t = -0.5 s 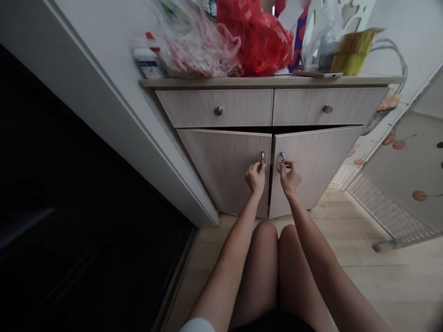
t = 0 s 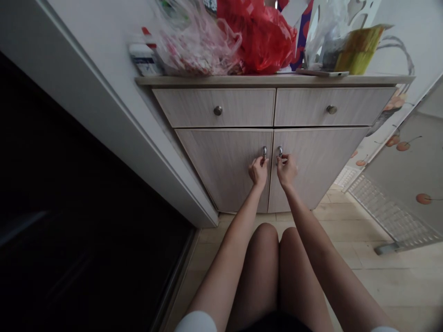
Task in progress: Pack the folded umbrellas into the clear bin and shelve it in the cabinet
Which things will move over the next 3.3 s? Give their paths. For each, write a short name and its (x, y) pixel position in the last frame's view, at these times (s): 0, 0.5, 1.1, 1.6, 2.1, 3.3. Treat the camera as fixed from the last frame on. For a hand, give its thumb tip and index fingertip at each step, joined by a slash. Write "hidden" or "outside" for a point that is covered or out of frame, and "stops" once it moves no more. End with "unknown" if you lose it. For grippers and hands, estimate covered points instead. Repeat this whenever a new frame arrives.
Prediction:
left cabinet door: (228, 170) (229, 169) (229, 169) (229, 169) (229, 169) (216, 184)
right cabinet door: (315, 168) (314, 168) (314, 168) (314, 168) (314, 168) (333, 179)
left hand: (266, 160)/(265, 159) (266, 157)/(265, 155) (259, 161)/(255, 146) (259, 168)/(256, 154) (266, 164)/(263, 154) (227, 210)/(223, 209)
right hand: (280, 156)/(281, 158) (278, 153)/(280, 155) (286, 163)/(290, 142) (291, 176)/(290, 151) (286, 163)/(284, 152) (327, 203)/(323, 203)

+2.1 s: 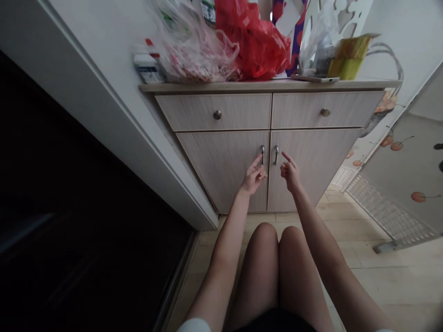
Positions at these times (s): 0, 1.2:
left cabinet door: (228, 171) (216, 185)
right cabinet door: (311, 169) (328, 178)
left hand: (264, 165)/(262, 155) (227, 210)/(223, 209)
right hand: (283, 164)/(282, 153) (322, 201)/(320, 201)

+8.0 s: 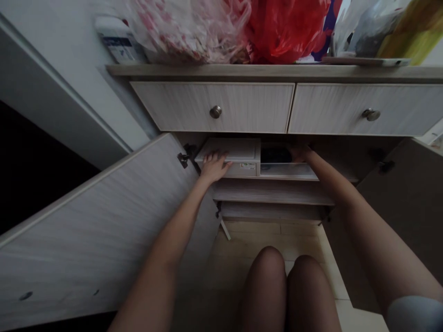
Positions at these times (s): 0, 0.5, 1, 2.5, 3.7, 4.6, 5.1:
left cabinet door: (118, 240) (118, 240) (118, 240) (136, 235) (224, 195) (232, 185) (231, 182)
right cabinet door: (395, 221) (395, 221) (395, 221) outside (363, 211) (339, 193) (337, 188)
left hand: (231, 161)/(227, 152) (231, 161)/(227, 152) (230, 161)/(226, 152) outside/(3, 300) (257, 217)/(256, 211) (277, 176)/(274, 175) (277, 170)/(275, 169)
right hand: (289, 164)/(284, 147) (310, 149)/(325, 130) (316, 156)/(337, 153) outside (354, 238)/(348, 229) (295, 171)/(296, 173) (293, 165)/(293, 167)

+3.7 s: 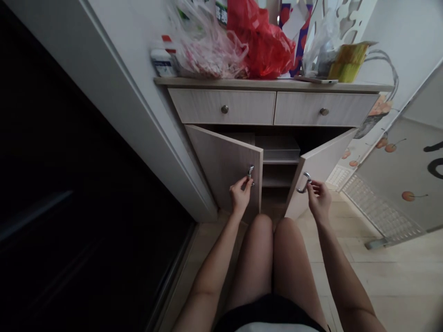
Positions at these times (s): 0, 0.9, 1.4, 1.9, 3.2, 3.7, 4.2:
right cabinet door: (318, 172) (308, 166) (307, 164) (308, 165) (308, 165) (308, 165) (313, 172)
left hand: (251, 179)/(250, 178) (266, 157)/(264, 158) (266, 153)/(264, 154) (266, 153)/(265, 154) (254, 154)/(255, 171) (269, 149)/(268, 153) (258, 169)/(258, 174)
right hand: (309, 183)/(309, 183) (278, 152)/(279, 155) (277, 149)/(277, 152) (276, 149)/(277, 151) (294, 152)/(291, 169) (275, 147)/(273, 150) (289, 168)/(287, 172)

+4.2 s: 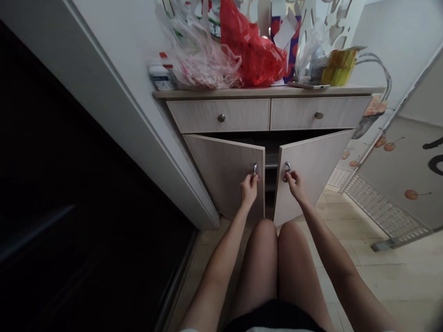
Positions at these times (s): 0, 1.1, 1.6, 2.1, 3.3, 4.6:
left cabinet door: (228, 177) (185, 204) (168, 205) (160, 200) stops
right cabinet door: (311, 175) (356, 197) (371, 199) (371, 189) stops
clear plastic bin: hidden (275, 153) (275, 153) (275, 153) (277, 153) (278, 203)
left hand: (256, 175)/(257, 180) (158, 225)/(159, 229) (141, 220)/(136, 233) (156, 217)/(152, 209) (257, 155)/(259, 159) (249, 218)/(253, 217)
right hand: (287, 172)/(285, 176) (389, 218)/(391, 217) (415, 215)/(419, 224) unknown

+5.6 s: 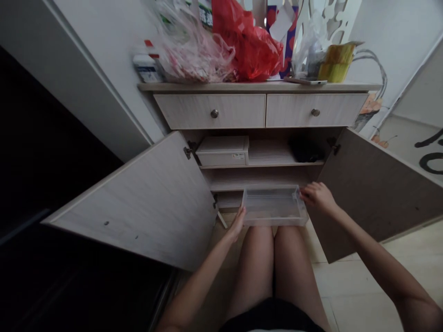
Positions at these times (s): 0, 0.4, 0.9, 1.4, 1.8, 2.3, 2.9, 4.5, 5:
blue folded umbrella: hidden (296, 148) (292, 150) (294, 156) (285, 168) (273, 197) stops
dark patterned folded umbrella: hidden hidden hidden hidden (304, 151) (304, 151) (304, 151) hidden (280, 175)
right hand: (300, 193)/(300, 191) (297, 160)/(300, 158) (293, 160)/(297, 156) (298, 157)/(298, 157) (299, 179)/(298, 173) (291, 201)/(286, 194) (293, 197)/(281, 191) unknown

